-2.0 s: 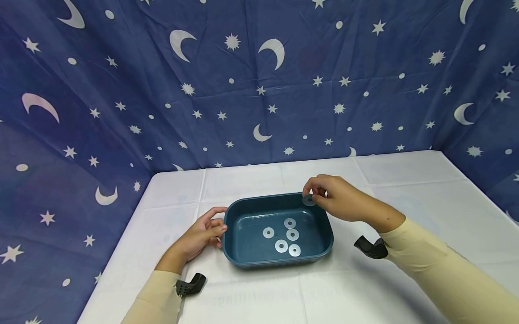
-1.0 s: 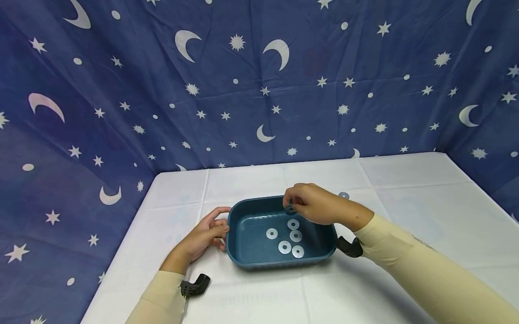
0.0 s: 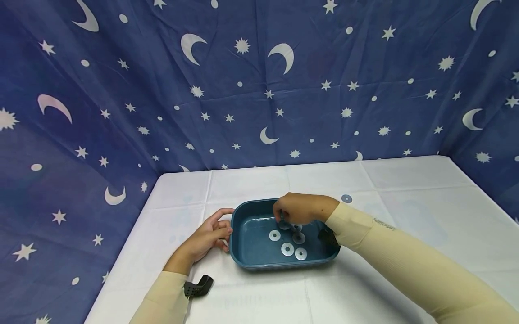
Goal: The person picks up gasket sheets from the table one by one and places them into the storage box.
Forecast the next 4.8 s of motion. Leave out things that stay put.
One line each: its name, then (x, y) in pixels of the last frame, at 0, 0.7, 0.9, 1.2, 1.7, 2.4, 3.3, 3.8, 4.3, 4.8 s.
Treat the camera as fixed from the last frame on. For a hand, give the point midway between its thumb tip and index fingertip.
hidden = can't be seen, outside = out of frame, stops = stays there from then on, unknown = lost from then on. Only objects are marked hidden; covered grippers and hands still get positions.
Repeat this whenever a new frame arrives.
right hand: (283, 220) (283, 228) (285, 228) (286, 228) (290, 223) (315, 203) (339, 206) stops

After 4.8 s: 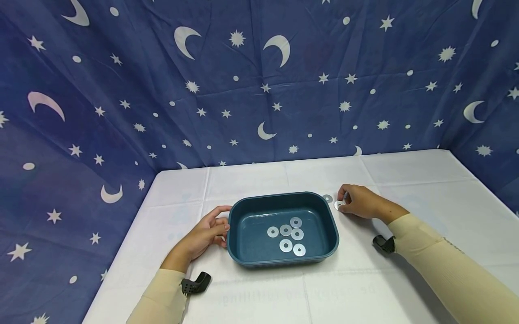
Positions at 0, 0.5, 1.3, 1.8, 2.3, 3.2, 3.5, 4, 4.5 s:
round silver metal washer: (340, 205) (340, 206) (339, 205) (323, 198) (300, 196) (270, 211) (265, 216) (262, 229) (261, 234)
right hand: (338, 205) (339, 203) (339, 204) (323, 199) (300, 196) (269, 211) (264, 217) (259, 225) (259, 232)

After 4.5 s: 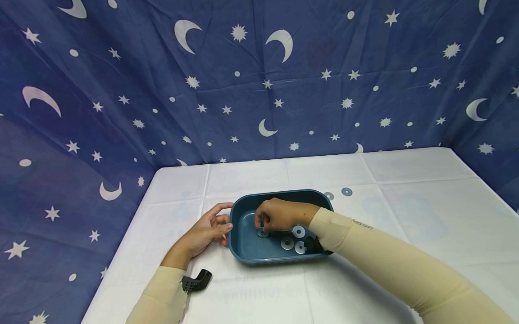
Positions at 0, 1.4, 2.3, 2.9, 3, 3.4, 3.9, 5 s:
right hand: (260, 230) (263, 223) (302, 198) (326, 192) (328, 192) (331, 194) (328, 195) (332, 199)

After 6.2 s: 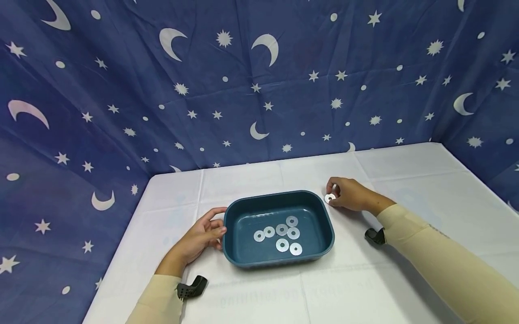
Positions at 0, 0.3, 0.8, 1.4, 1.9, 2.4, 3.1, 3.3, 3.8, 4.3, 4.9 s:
round silver metal washer: (330, 198) (332, 199) (332, 195) (324, 186) (302, 189) (287, 193) (273, 204) (270, 207) (263, 213) (263, 221) (260, 225)
right hand: (328, 199) (332, 199) (331, 195) (322, 187) (301, 189) (286, 193) (272, 203) (269, 206) (264, 211) (261, 218) (259, 222)

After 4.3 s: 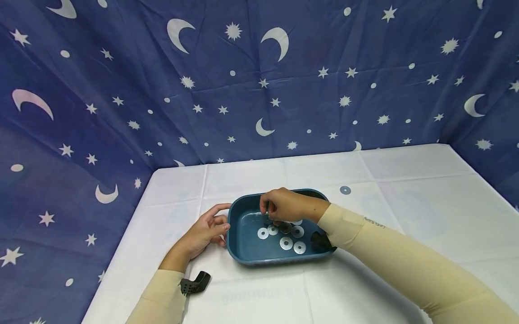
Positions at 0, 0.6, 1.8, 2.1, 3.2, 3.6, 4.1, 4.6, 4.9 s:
right hand: (266, 216) (263, 220) (281, 203) (305, 191) (341, 189) (343, 190) stops

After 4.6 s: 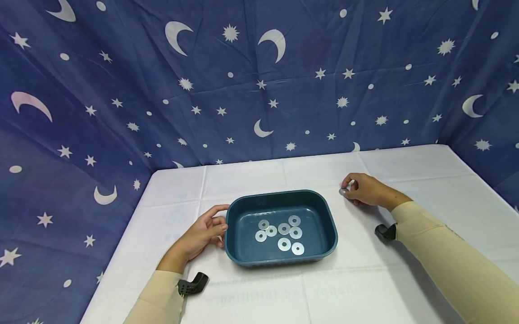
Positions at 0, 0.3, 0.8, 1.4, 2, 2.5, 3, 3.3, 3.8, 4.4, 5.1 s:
round silver metal washer: (344, 192) (344, 193) (344, 194) (345, 194) (344, 194) (343, 198) (342, 202) (340, 204) (327, 205) (300, 205) (271, 222)
right hand: (343, 193) (343, 194) (344, 195) (344, 195) (344, 194) (342, 196) (341, 200) (339, 202) (326, 202) (298, 204) (268, 220)

